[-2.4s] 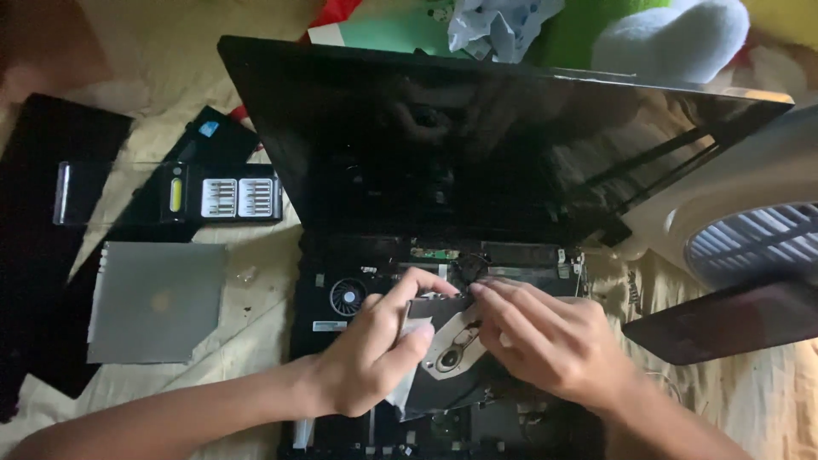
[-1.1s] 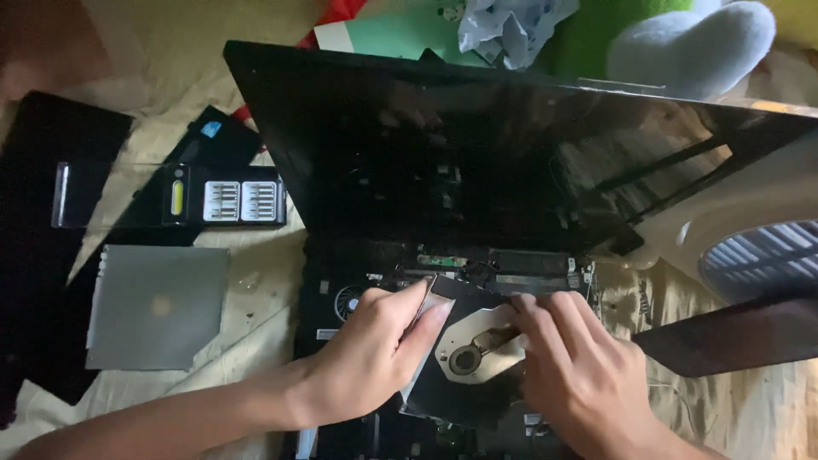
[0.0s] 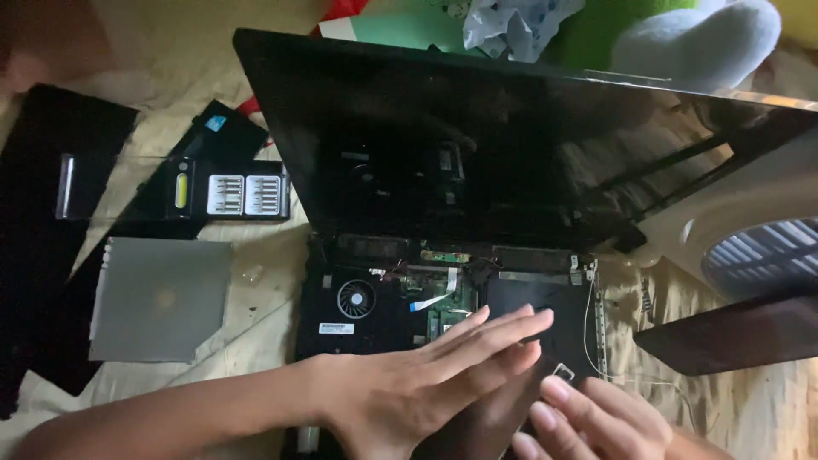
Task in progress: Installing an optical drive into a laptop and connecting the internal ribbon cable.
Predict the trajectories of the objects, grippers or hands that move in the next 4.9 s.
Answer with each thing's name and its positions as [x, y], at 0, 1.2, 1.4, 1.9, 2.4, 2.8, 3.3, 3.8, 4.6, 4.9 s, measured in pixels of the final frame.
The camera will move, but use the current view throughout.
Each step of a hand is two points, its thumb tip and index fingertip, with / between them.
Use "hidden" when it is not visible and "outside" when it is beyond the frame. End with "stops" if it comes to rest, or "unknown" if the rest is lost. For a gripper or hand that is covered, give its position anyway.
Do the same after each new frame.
slim optical drive with sliding tray: [498, 409] [476, 397] [479, 384] [469, 381] [482, 382] [474, 379] [498, 358] [531, 314] [469, 348] [463, 292]
white-handled precision screwdriver: hidden [564, 382] [561, 395] [552, 383] [565, 371] [557, 365] [611, 368] [730, 311] [674, 340] [669, 265]
left hand: outside/[534, 347] [485, 449]/[511, 351] [484, 413]/[507, 359] [446, 402]/[485, 328] [453, 453]/[518, 339] outside/[511, 350] [442, 437]/[489, 319] [426, 385]/[457, 249] [340, 383]/[450, 347] [347, 219]/[368, 316]
right hand: [529, 430]/[544, 406] [505, 407]/[472, 384] [503, 407]/[475, 390] [502, 389]/[476, 387] [519, 378]/[490, 376] [520, 384]/[484, 380] [575, 379]/[531, 377] [696, 321]/[659, 306] [593, 356]/[607, 338] [598, 280]/[609, 255]

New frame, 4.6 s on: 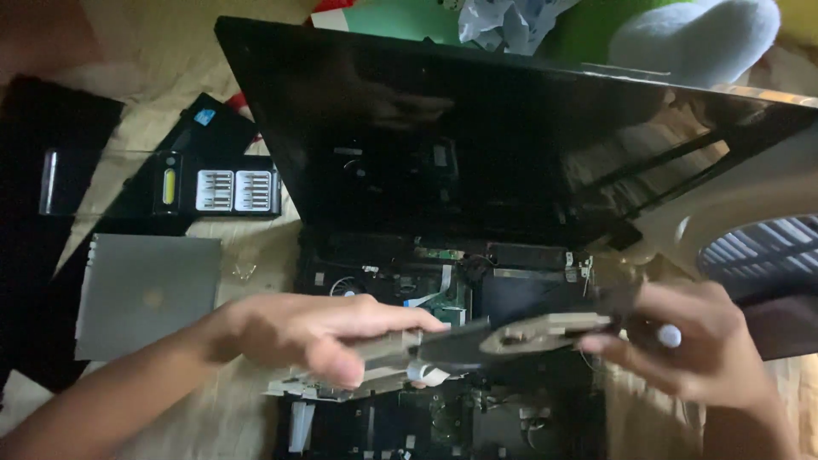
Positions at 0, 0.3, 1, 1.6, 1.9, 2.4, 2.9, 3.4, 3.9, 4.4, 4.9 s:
slim optical drive with sliding tray: [460, 345] [455, 288] [438, 300] [444, 315] [443, 308] [443, 307] [441, 299] stops
small piece of clear tape: [243, 271] [243, 271] [243, 271] [243, 271] [243, 271] [243, 271] [243, 271] [263, 257] [289, 238] [327, 212] [233, 177]
white-handled precision screwdriver: [667, 336] [663, 260] [616, 272] [577, 276] [571, 279] hidden hidden hidden hidden hidden hidden
left hand: [324, 382]/[440, 344] [335, 212]/[358, 312] [342, 271]/[320, 271] [370, 286]/[352, 275] [363, 280]/[372, 242] [171, 210]/[189, 168] [186, 235]/[178, 220] [199, 260]/[205, 239] [226, 271]/[219, 278] [307, 218]/[296, 214] [226, 148]/[226, 170]
right hand: [586, 352]/[600, 335] [591, 275]/[603, 250] [564, 293]/[585, 298] [540, 277]/[597, 333] [535, 283]/[584, 323] [542, 290]/[562, 307] [456, 356]/[476, 368] [420, 401]/[449, 404] [425, 397]/[451, 403] [424, 391]/[449, 396] [425, 390]/[448, 394]

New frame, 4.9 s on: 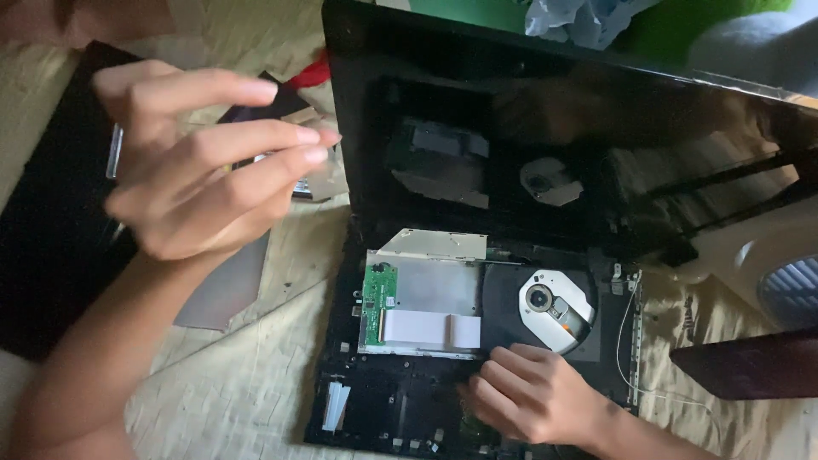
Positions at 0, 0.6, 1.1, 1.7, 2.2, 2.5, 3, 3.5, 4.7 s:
small piece of clear tape: [322, 160] [383, 200] [416, 224] [434, 193] [444, 198] [438, 207] [440, 203] [438, 212] [429, 150]
left hand: [324, 131]/[321, 152] [376, 153]/[388, 167] [378, 210]/[422, 193] [422, 190]/[426, 183] [436, 225]/[443, 181] [447, 225]/[449, 190] [435, 214]/[452, 189] [443, 220]/[455, 198] [417, 153]/[420, 154]

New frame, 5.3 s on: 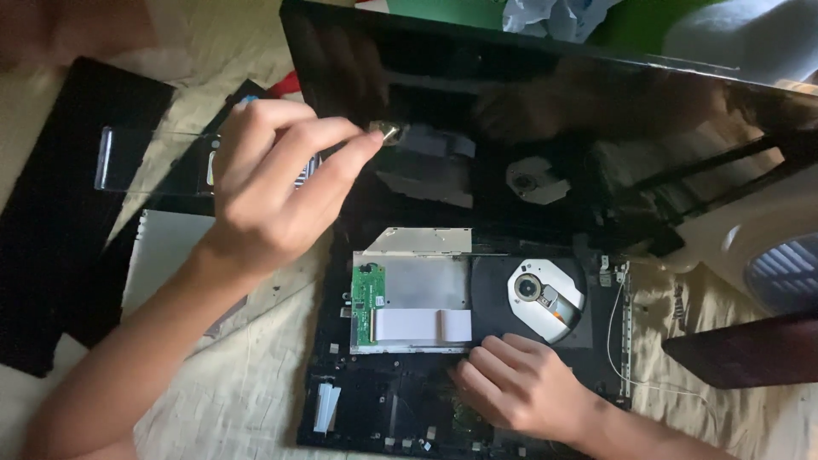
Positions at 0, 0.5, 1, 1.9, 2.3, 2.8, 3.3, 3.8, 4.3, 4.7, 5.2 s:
small piece of clear tape: [389, 132] [405, 148] [417, 172] [407, 130] [397, 101] [382, 94] [462, 103] [480, 99] [553, 143] [589, 178] [651, 191]
left hand: [372, 127]/[374, 135] [388, 139]/[395, 149] [412, 172]/[416, 174] [394, 128]/[394, 133] [392, 97]/[373, 118] [379, 95]/[357, 113] [443, 94]/[441, 100] [460, 100]/[461, 105] [537, 137]/[538, 147] [589, 175]/[580, 177] [650, 186]/[638, 193]
right hand: [454, 376]/[472, 379] [454, 375]/[474, 380] [452, 382]/[470, 376] [456, 380]/[471, 378] [453, 381]/[468, 376] [451, 376]/[471, 377] [459, 380]/[474, 380] [457, 378]/[474, 381] [466, 375]/[482, 382] [477, 374]/[492, 387] [479, 372]/[488, 383]

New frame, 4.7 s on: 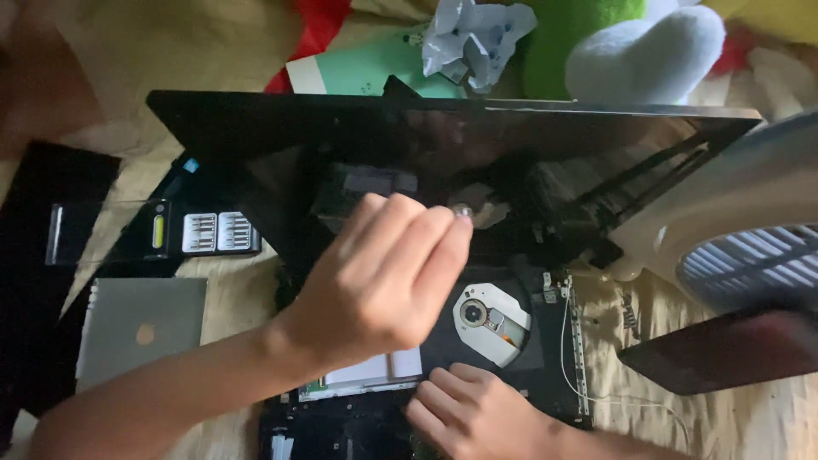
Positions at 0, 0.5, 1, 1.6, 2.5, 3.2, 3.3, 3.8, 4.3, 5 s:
small piece of clear tape: [464, 212] [520, 219] [523, 229] [526, 225] [547, 199] [558, 201] [560, 229] [306, 307] [141, 282] hidden
left hand: [463, 209]/[456, 212] [518, 215]/[509, 222] [516, 225]/[515, 226] [520, 245]/[519, 229] [540, 209]/[540, 205] [553, 211]/[551, 208] [556, 238]/[555, 233] [297, 334]/[300, 316] [132, 293]/[120, 286] [135, 314]/[127, 302]
right hand: [416, 409]/[437, 420] [421, 406]/[435, 416] [420, 402]/[436, 416] [418, 405]/[436, 419] [419, 404]/[437, 416] [418, 403]/[437, 417] [420, 403]/[437, 416] [415, 409]/[432, 417] [401, 427]/[423, 424] [408, 410]/[437, 411]

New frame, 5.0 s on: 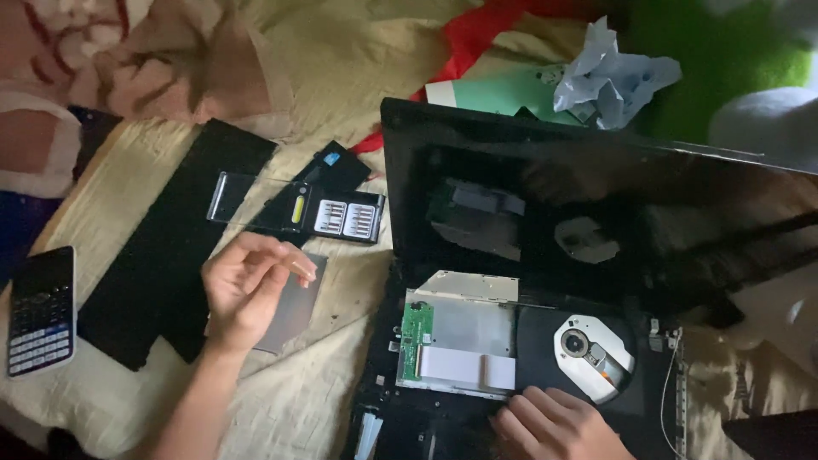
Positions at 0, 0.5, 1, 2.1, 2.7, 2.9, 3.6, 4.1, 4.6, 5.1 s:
grey metal drive cover plate: [286, 304] [286, 304] [286, 304] [286, 304] [265, 294] [272, 280] [244, 217] [247, 196] [203, 185] [239, 192]
left hand: [289, 271]/[287, 260] [285, 298]/[256, 204] [285, 377]/[283, 234] [305, 335]/[280, 293] [321, 291]/[311, 279] [311, 285]/[304, 292] [185, 220]/[215, 198] [167, 228]/[208, 181] [99, 243]/[162, 179] [119, 243]/[197, 176]

